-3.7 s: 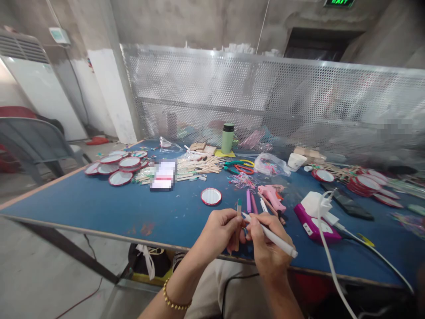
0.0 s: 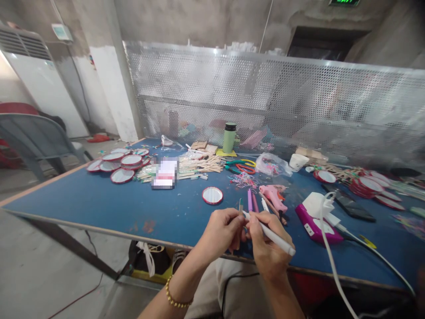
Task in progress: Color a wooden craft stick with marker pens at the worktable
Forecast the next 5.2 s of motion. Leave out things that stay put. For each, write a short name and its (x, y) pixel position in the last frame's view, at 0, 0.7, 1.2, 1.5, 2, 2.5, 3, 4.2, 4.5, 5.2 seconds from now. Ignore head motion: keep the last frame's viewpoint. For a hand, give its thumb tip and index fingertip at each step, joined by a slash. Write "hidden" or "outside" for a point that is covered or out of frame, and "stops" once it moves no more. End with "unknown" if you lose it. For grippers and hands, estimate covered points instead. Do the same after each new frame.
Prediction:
wooden craft stick with green tip: (240, 211) (239, 217) (240, 215) (240, 212) (239, 222) (239, 219) (241, 212) stops
left hand: (247, 215)/(243, 233) (246, 214)/(247, 225) (248, 217)/(244, 232) (249, 216)/(244, 230) (249, 217)/(245, 229) (249, 216)/(244, 230) stops

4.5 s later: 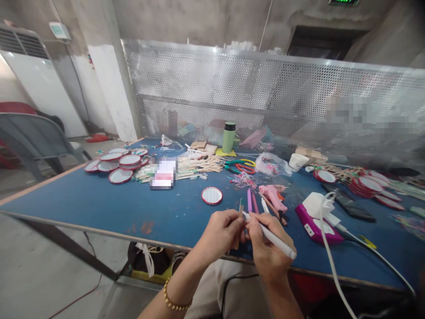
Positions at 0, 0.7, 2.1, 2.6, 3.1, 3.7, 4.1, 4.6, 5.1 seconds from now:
wooden craft stick with green tip: (240, 212) (240, 212) (240, 211) (240, 211) (238, 223) (238, 224) (239, 224) (238, 224) (236, 221)
white marker pen: (269, 235) (269, 235) (266, 234) (266, 234) (284, 228) (279, 224) (280, 223) (277, 223) (276, 223)
left hand: (248, 217)/(244, 234) (248, 218)/(244, 233) (248, 217)/(242, 234) (250, 217)/(242, 234) (249, 215)/(246, 226) (250, 218)/(246, 225) (251, 218)/(245, 225) stops
right hand: (253, 216)/(247, 218) (254, 217)/(247, 219) (252, 217)/(245, 221) (251, 218)/(245, 220) (266, 212)/(261, 216) (263, 210)/(258, 213) (268, 208)/(258, 209) (262, 209)/(254, 210) (261, 209)/(254, 210)

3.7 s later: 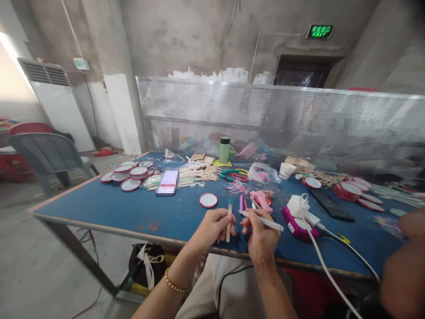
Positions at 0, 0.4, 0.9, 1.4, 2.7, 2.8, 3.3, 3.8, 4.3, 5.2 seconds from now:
wooden craft stick with green tip: (229, 221) (230, 221) (229, 221) (227, 219) (230, 218) (230, 216) (232, 212) (231, 212) (231, 213) (233, 216)
white marker pen: (262, 221) (263, 219) (260, 219) (259, 220) (267, 199) (265, 194) (263, 194) (258, 200) (259, 205) (255, 207)
left hand: (238, 214)/(236, 223) (238, 215)/(235, 222) (237, 214)/(234, 222) (236, 213)/(234, 221) (240, 215)/(237, 221) (239, 213)/(237, 220) (242, 207)/(236, 214) (241, 209)/(238, 215) (240, 209)/(238, 215) (244, 213)/(239, 221)
right hand: (249, 209)/(246, 213) (252, 207)/(246, 209) (248, 208)/(243, 210) (247, 208)/(243, 210) (251, 189)/(249, 191) (248, 185)/(247, 188) (250, 184)/(247, 194) (245, 189)/(244, 195) (242, 197)/(243, 204) (238, 199)/(241, 208)

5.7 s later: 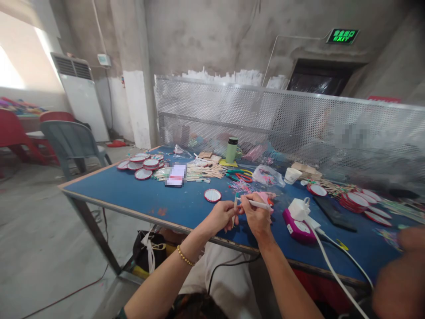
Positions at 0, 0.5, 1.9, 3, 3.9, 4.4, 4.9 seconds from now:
left hand: (245, 205)/(237, 218) (245, 207)/(237, 218) (243, 207)/(237, 218) (237, 204)/(237, 209) stops
right hand: (240, 194)/(241, 202) (239, 194)/(241, 201) (239, 194)/(241, 201) (255, 202)/(250, 199) (251, 202)/(250, 207) (245, 207)/(244, 210) (243, 209)/(243, 214)

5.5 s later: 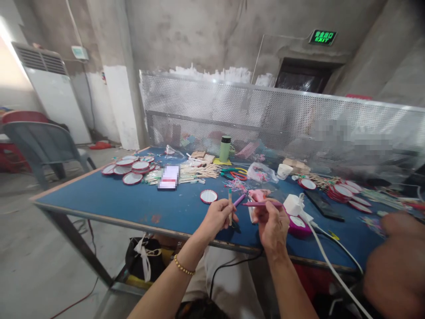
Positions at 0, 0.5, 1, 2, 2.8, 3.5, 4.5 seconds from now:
pink marker pen: (262, 205) (258, 210) (260, 212) (254, 216) stops
left hand: (238, 204)/(235, 211) (240, 209)/(238, 214) (243, 210)/(237, 220) stops
right hand: (265, 199)/(262, 201) (249, 198)/(248, 199) (246, 202)/(243, 202) (240, 205)/(239, 209) stops

